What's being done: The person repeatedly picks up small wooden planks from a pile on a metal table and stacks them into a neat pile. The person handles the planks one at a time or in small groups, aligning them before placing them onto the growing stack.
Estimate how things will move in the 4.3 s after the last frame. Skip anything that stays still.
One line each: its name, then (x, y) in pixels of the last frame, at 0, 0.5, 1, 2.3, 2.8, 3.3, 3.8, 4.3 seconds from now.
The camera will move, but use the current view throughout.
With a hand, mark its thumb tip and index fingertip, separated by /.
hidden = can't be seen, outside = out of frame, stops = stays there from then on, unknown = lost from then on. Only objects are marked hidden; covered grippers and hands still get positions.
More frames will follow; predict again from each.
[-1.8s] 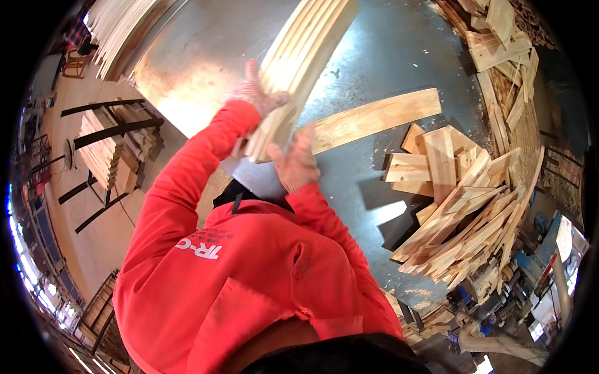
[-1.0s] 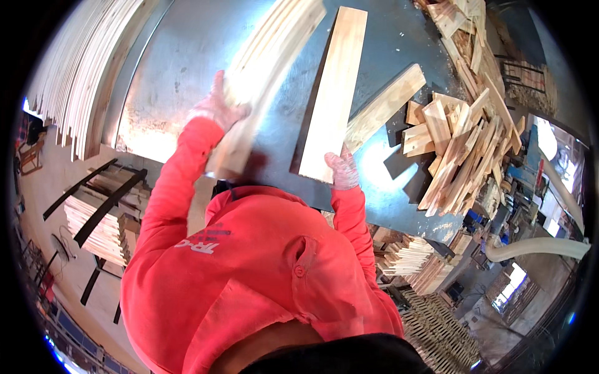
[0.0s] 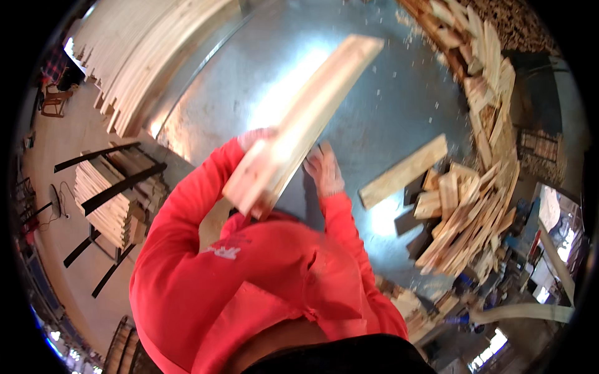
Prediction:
bundle of pale wooden planks: (299, 122) (314, 137) (324, 138) (317, 148) (313, 159) (319, 138) (239, 79) (187, 44)
pale wooden plank: hidden hidden hidden (335, 135) (339, 137) (363, 117) outside outside
left hand: (271, 131)/(289, 135) (288, 143)/(291, 143) (304, 166)/(289, 122) (278, 139)/(276, 119) (277, 145)/(260, 110) (271, 152)/(252, 114) (224, 151)/(199, 117) (167, 99)/(145, 80)
right hand: (328, 156)/(324, 144) (334, 173)/(330, 171) (304, 162)/(315, 157) (326, 162)/(326, 157) (297, 191)/(332, 168) (339, 196)/(350, 167) outside (344, 172)/(366, 160)

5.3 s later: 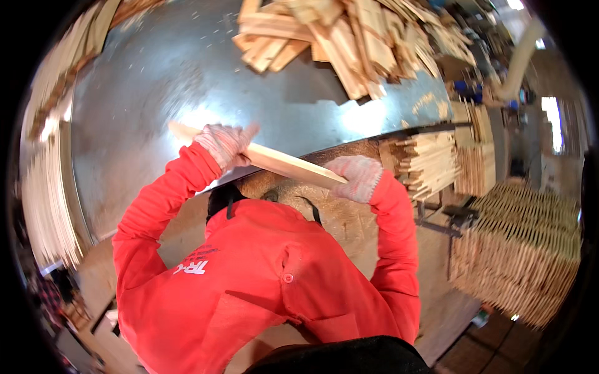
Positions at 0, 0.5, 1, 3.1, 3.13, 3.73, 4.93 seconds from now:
flat light wooden plank: (267, 159) (423, 134) (444, 198) hidden hidden hidden hidden
loose heap of wooden planks: (337, 42) (337, 42) (337, 42) (333, 60) (335, 59) (329, 53) (241, 74)
left hand: (240, 162)/(250, 129) (414, 144)/(403, 129) (402, 76)/(405, 58) (379, 24)/(356, 5) (381, 25)/(358, 5) (380, 22)/(350, 2) (181, 109)/(161, 87)
right hand: (331, 187)/(323, 170) (381, 173)/(384, 166) (424, 207)/(421, 212) (413, 57)/(406, 66) (412, 57)/(405, 65) (395, 51)/(380, 53) (225, 162)/(223, 163)

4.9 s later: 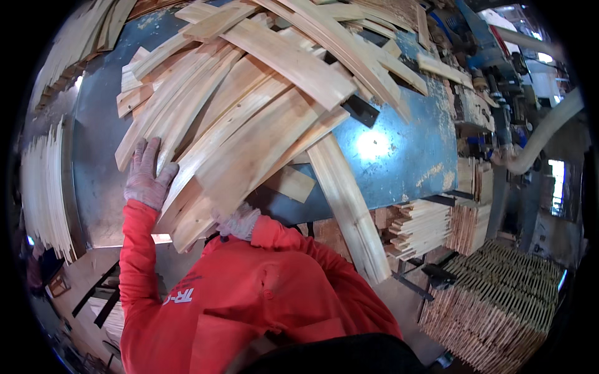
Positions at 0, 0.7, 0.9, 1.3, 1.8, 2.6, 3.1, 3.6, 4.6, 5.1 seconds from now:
loose heap of wooden planks: (248, 122) (279, 89) (276, 86) (264, 90) (264, 90) (264, 90) (233, 106) (240, 101) stops
long pale wooden plank: (342, 47) (359, 22) (350, 21) (409, 32) hidden hidden hidden hidden hidden hidden
small bundle of wooden planks: hidden hidden hidden hidden (207, 122) (144, 187) (143, 179) (109, 161) (73, 180) (71, 186)
left hand: (177, 171)/(157, 140) (228, 180)/(206, 148) (230, 179)/(207, 145) (272, 138)/(239, 97) (175, 124)/(190, 112) (125, 194)/(148, 176) (123, 200)/(137, 185) (108, 175)/(99, 176) (76, 214)/(60, 209) (204, 105)/(181, 72)
right hand: (218, 221)/(216, 216) (372, 84)/(394, 62) (368, 71)/(375, 54) (411, 80)/(405, 69) (195, 146)/(205, 91) (152, 223)/(148, 193) (226, 67)/(273, 51) (105, 194)/(123, 175) (134, 147)/(146, 119) (254, 98)/(299, 100)

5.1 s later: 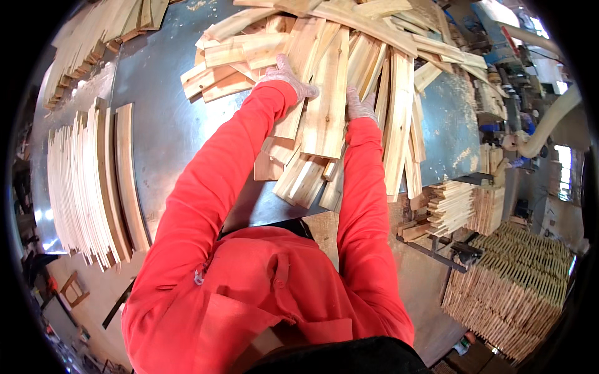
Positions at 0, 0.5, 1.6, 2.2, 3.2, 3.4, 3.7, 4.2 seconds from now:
small bundle of knotty planks: (314, 84) (218, 163) (206, 145) (284, 133) (169, 153) (140, 163) (133, 173) (162, 172)
pair of light wooden planks: hidden hidden (170, 89) (213, 53) hidden hidden hidden hidden
wide pale wooden plank: hidden hidden hidden (148, 58) (102, 83) (98, 86) (121, 64) (226, 82)
left hand: (308, 87)/(273, 53) (191, 214)/(228, 195) (195, 257)/(176, 206) (211, 104)/(187, 77) (181, 226)/(174, 220) (163, 230)/(160, 229) (162, 244)/(153, 236) (168, 215)/(166, 201)
right hand: (344, 86)/(374, 92) (376, 121)/(368, 87) (192, 203)/(197, 160) (262, 162)/(262, 133) (127, 94)/(127, 64) (125, 91)/(129, 60) (122, 74)/(144, 52) (226, 114)/(242, 102)

